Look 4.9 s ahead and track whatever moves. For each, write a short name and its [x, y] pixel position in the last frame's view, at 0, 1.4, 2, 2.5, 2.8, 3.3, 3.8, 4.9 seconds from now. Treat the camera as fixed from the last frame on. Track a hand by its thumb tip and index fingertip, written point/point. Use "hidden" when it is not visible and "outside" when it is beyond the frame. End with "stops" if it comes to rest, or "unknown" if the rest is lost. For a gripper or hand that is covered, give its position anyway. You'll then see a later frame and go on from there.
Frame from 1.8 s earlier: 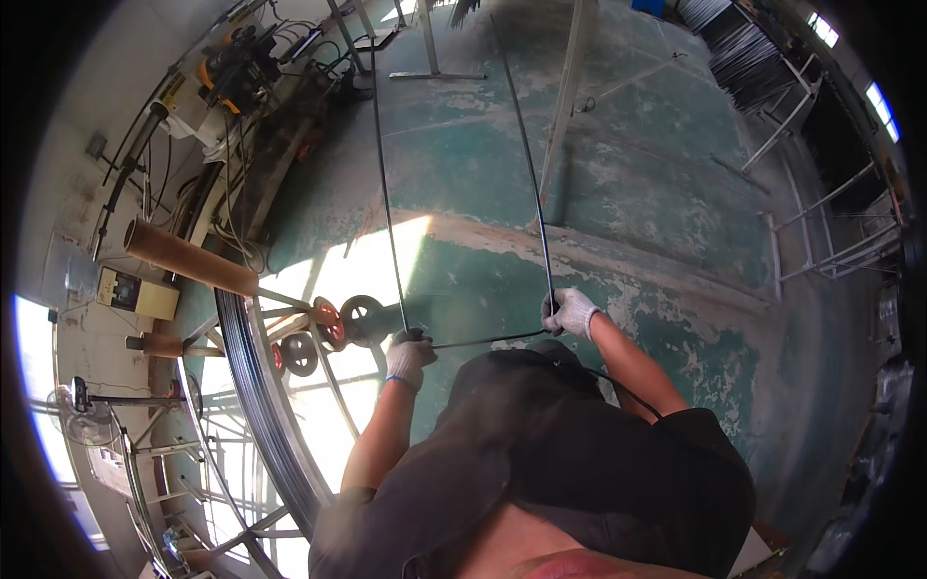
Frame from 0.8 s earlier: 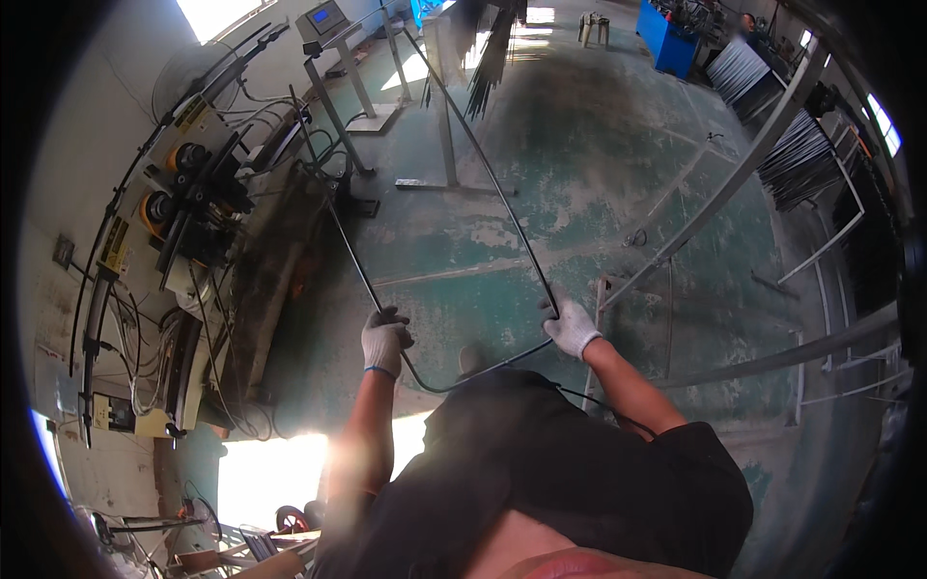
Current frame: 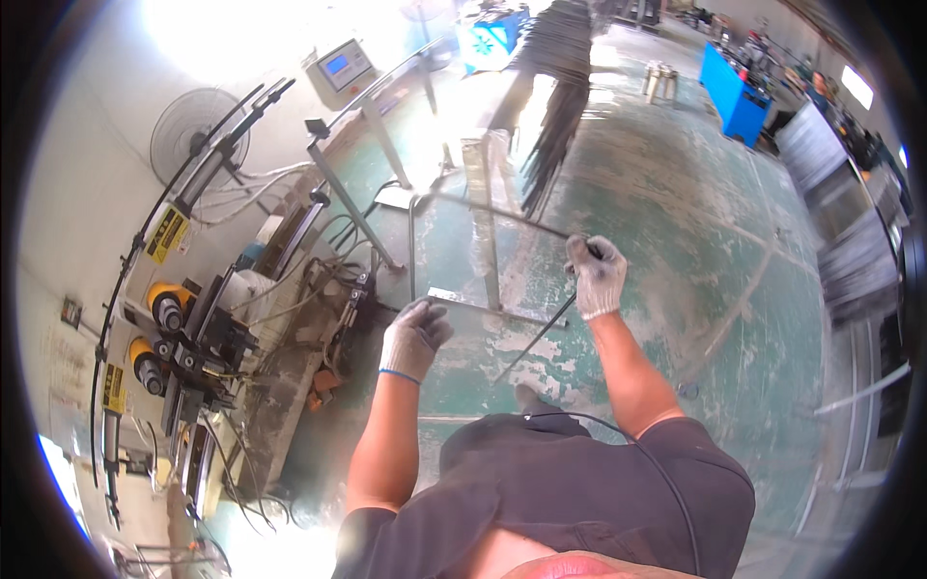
left hand: [418, 306]/[425, 300] [387, 571]/[388, 571] outside outside outside outside outside outside
right hand: [574, 235]/[581, 251] [365, 463]/[375, 460] [115, 469]/[117, 471] outside outside outside outside [238, 521]/[232, 520]

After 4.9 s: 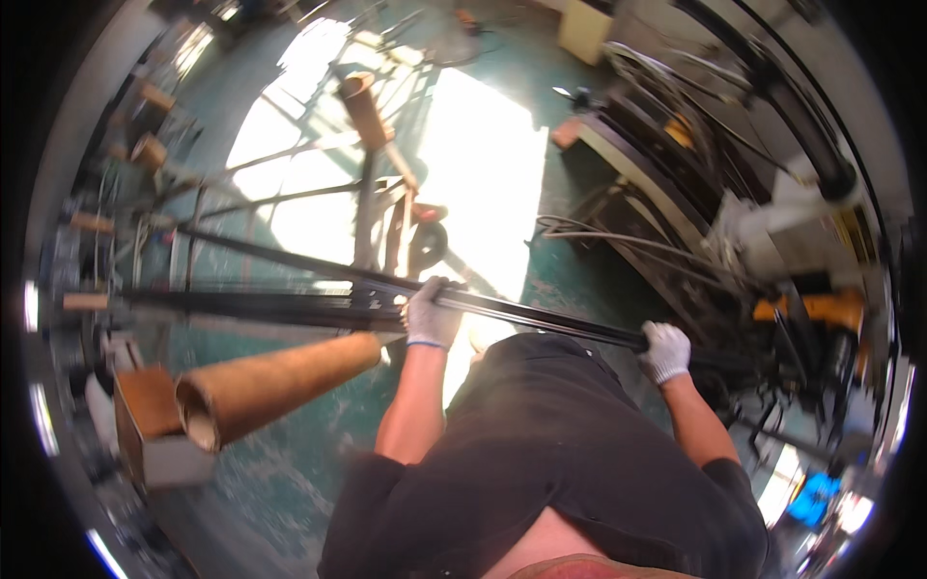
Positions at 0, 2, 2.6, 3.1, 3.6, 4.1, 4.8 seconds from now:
bundle of black metal tubes: [521, 314] [796, 354] [795, 350] [800, 346] [793, 337] [779, 296] [777, 307]
left hand: [431, 279]/[434, 279] [741, 212]/[747, 222] [715, 185]/[724, 193] [743, 214]/[750, 221] [763, 249]/[764, 254] [674, 138]/[687, 144] [590, 73]/[596, 81]
right hand: [654, 349]/[657, 337] [816, 376]/[814, 372] [811, 375]/[809, 370] [814, 392]/[807, 384] [785, 398]/[779, 393] [733, 397]/[726, 395] [696, 401]/[691, 404]

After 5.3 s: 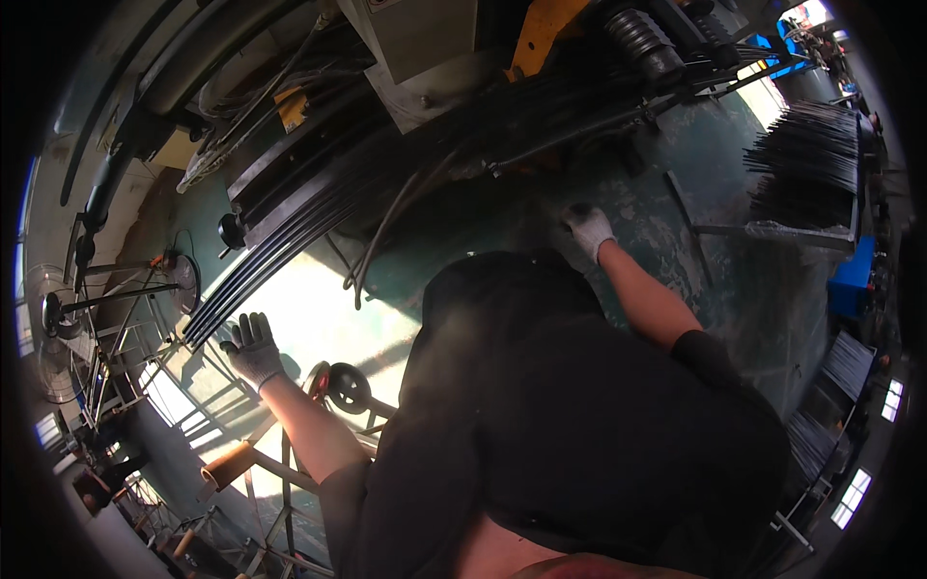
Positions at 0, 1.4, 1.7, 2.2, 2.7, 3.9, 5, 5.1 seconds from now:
bundle of black metal tubes: [579, 104] [579, 104] [579, 104] [579, 104] [579, 104] [586, 70] [618, 64] [615, 67]
left hand: [229, 345]/[237, 324] [526, 222]/[526, 220] [610, 191]/[602, 192] [624, 244]/[605, 231] [691, 254]/[690, 244] unknown
right hand: [561, 215]/[563, 218] [587, 227]/[582, 218] [650, 230]/[645, 226] [641, 211]/[639, 210] [712, 248]/[709, 256] [646, 50]/[643, 38] [606, 35]/[608, 23] [606, 35]/[606, 24]

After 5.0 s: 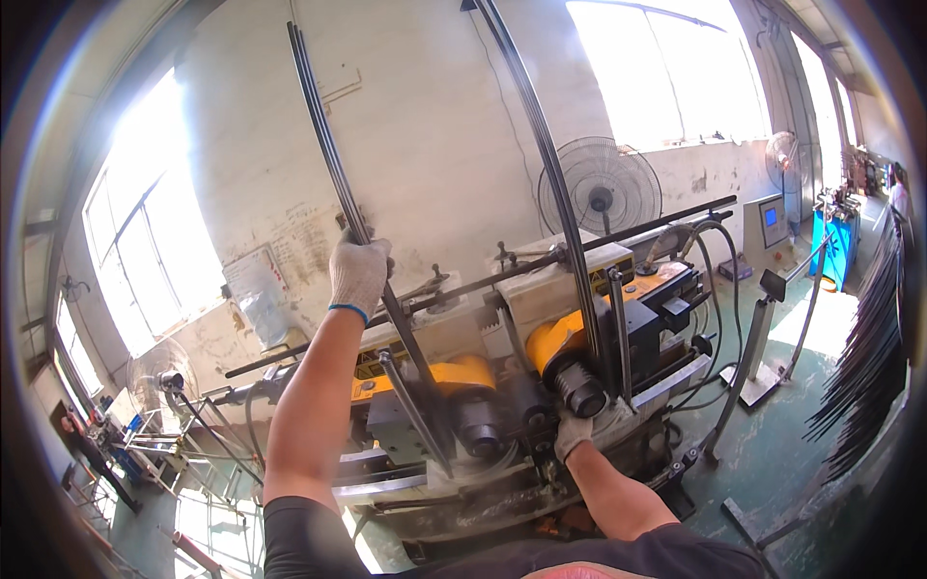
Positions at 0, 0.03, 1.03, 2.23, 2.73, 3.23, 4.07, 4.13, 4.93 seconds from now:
bundle of black metal tubes: [530, 437] [527, 440] [531, 429] outside hidden hidden hidden hidden hidden
left hand: [385, 243]/[378, 239] [383, 248]/[376, 243] [377, 290]/[372, 282] outside unknown
right hand: [557, 409]/[564, 397] [555, 409]/[560, 398] [559, 429]/[555, 424] [399, 573]/[397, 555] outside unknown

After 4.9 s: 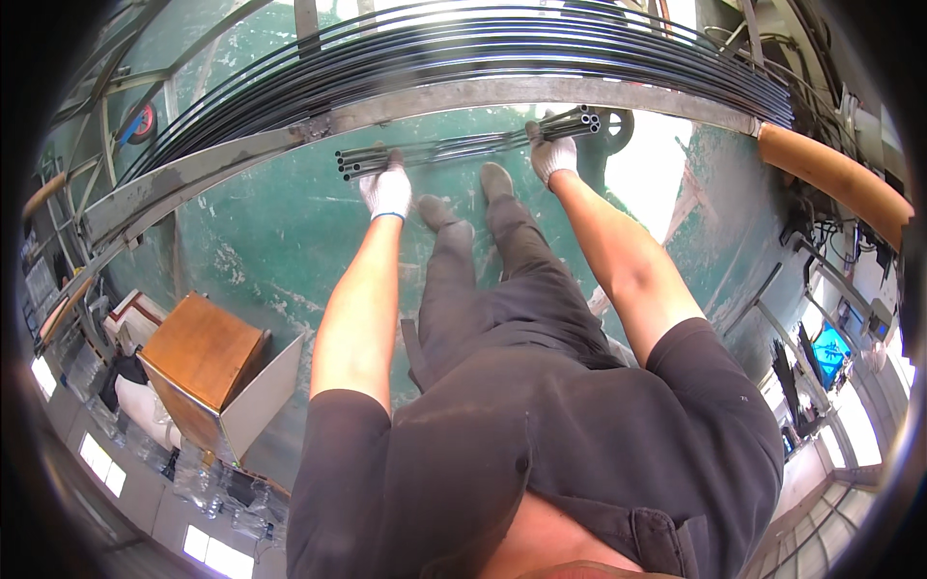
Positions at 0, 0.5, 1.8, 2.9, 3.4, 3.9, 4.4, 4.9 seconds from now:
U-shaped black metal tube: hidden [473, 153] [241, 386] [196, 377] stops
left hand: [398, 151]/[382, 146] [397, 151]/[394, 150] [217, 456]/[219, 452] [224, 406]/[229, 402] [214, 407]/[217, 410] [213, 396]/[214, 393] stops
right hand: [525, 129]/[541, 122] [530, 126]/[542, 133] [202, 326]/[208, 314] [169, 376]/[170, 371] [180, 380]/[179, 378] [188, 380]/[189, 379] [188, 376]/[190, 375] [177, 369]/[175, 367]

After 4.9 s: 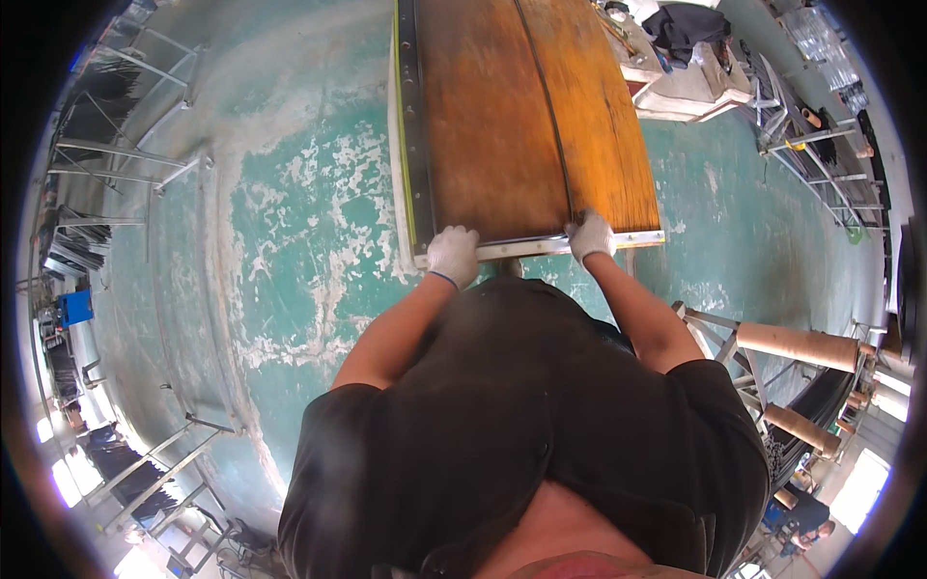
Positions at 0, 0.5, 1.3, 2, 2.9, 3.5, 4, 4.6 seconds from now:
U-shaped black metal tube: [514, 240] [509, 241] [513, 241] [507, 201] [505, 239] stops
left hand: [468, 251]/[470, 246] [466, 253]/[470, 249] [476, 251]/[472, 243] [512, 159]/[516, 142] [440, 226]/[435, 210] [468, 252]/[471, 247] stops
right hand: [572, 226]/[580, 218] [551, 240]/[555, 221] [569, 215]/[579, 210] [516, 187]/[512, 184] [573, 185]/[574, 184] [532, 243]/[535, 241] [532, 253]/[535, 239] [534, 252]/[535, 242]

